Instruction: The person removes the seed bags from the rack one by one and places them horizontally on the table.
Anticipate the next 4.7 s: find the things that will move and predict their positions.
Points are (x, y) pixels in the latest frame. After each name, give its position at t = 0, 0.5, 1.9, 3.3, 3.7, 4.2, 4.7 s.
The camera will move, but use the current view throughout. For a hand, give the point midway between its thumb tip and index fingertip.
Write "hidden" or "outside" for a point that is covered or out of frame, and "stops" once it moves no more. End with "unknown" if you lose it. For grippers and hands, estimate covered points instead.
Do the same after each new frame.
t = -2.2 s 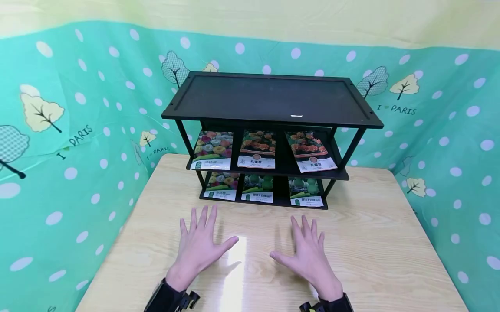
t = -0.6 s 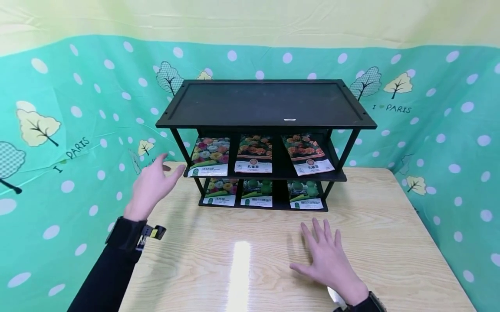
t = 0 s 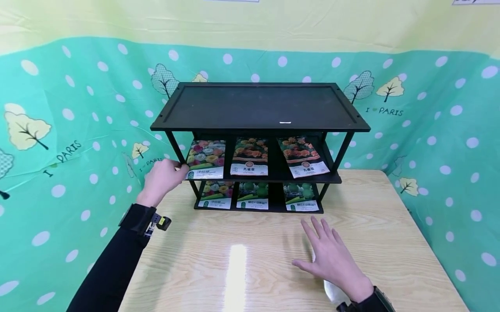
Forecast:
right hand: (299, 244) (301, 241) (338, 166) (323, 176) (323, 177) (320, 174) (330, 170)

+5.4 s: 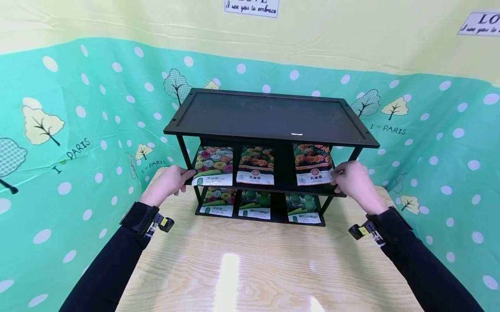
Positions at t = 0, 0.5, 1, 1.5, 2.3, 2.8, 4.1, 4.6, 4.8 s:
orange marigold seed packet: (313, 163) (316, 161) (328, 166) (334, 179) (363, 207) (381, 217) (352, 256) stops
right hand: (336, 174) (340, 169) (354, 178) (364, 198) (397, 235) (416, 248) (381, 282) (384, 286) (383, 286)

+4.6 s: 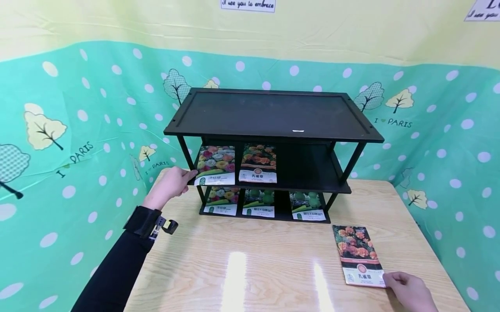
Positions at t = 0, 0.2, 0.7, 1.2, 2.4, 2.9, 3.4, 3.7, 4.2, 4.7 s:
right hand: (392, 283) (391, 284) (389, 267) (367, 242) (294, 182) (276, 185) (271, 183) (272, 181) (283, 178) (288, 170)

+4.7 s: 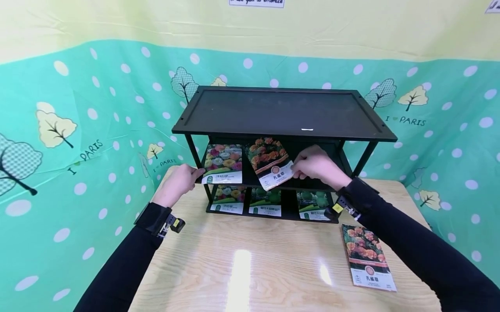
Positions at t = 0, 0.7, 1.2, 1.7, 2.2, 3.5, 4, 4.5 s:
orange marigold seed packet: (270, 162) (302, 172) (317, 188) (308, 236) (315, 250) (321, 249) stops
right hand: (296, 169) (330, 186) (352, 217) (340, 263) (339, 276) (348, 276) (337, 266) (325, 234)

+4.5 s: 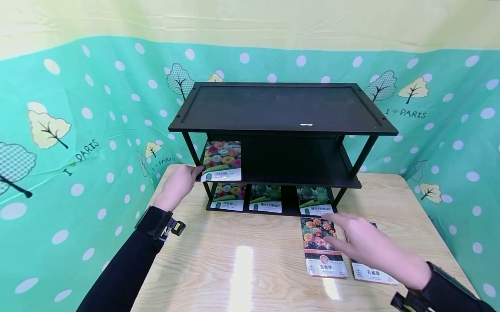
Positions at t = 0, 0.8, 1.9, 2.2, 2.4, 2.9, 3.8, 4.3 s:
multicolored flower seed packet: (222, 161) (222, 161) (222, 161) (221, 161) (221, 161) (220, 159) (245, 162) (265, 175)
right hand: (326, 230) (294, 172) (237, 177) (235, 183) (237, 180) (237, 172) (267, 181) (291, 198)

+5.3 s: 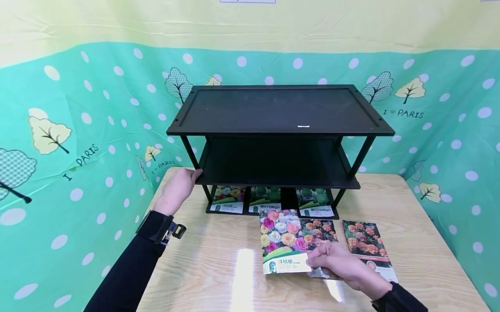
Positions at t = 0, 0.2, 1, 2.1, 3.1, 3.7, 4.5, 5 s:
right hand: (309, 265) (307, 269) (304, 262) (334, 233) (333, 219) (328, 216) (328, 217) (328, 211)

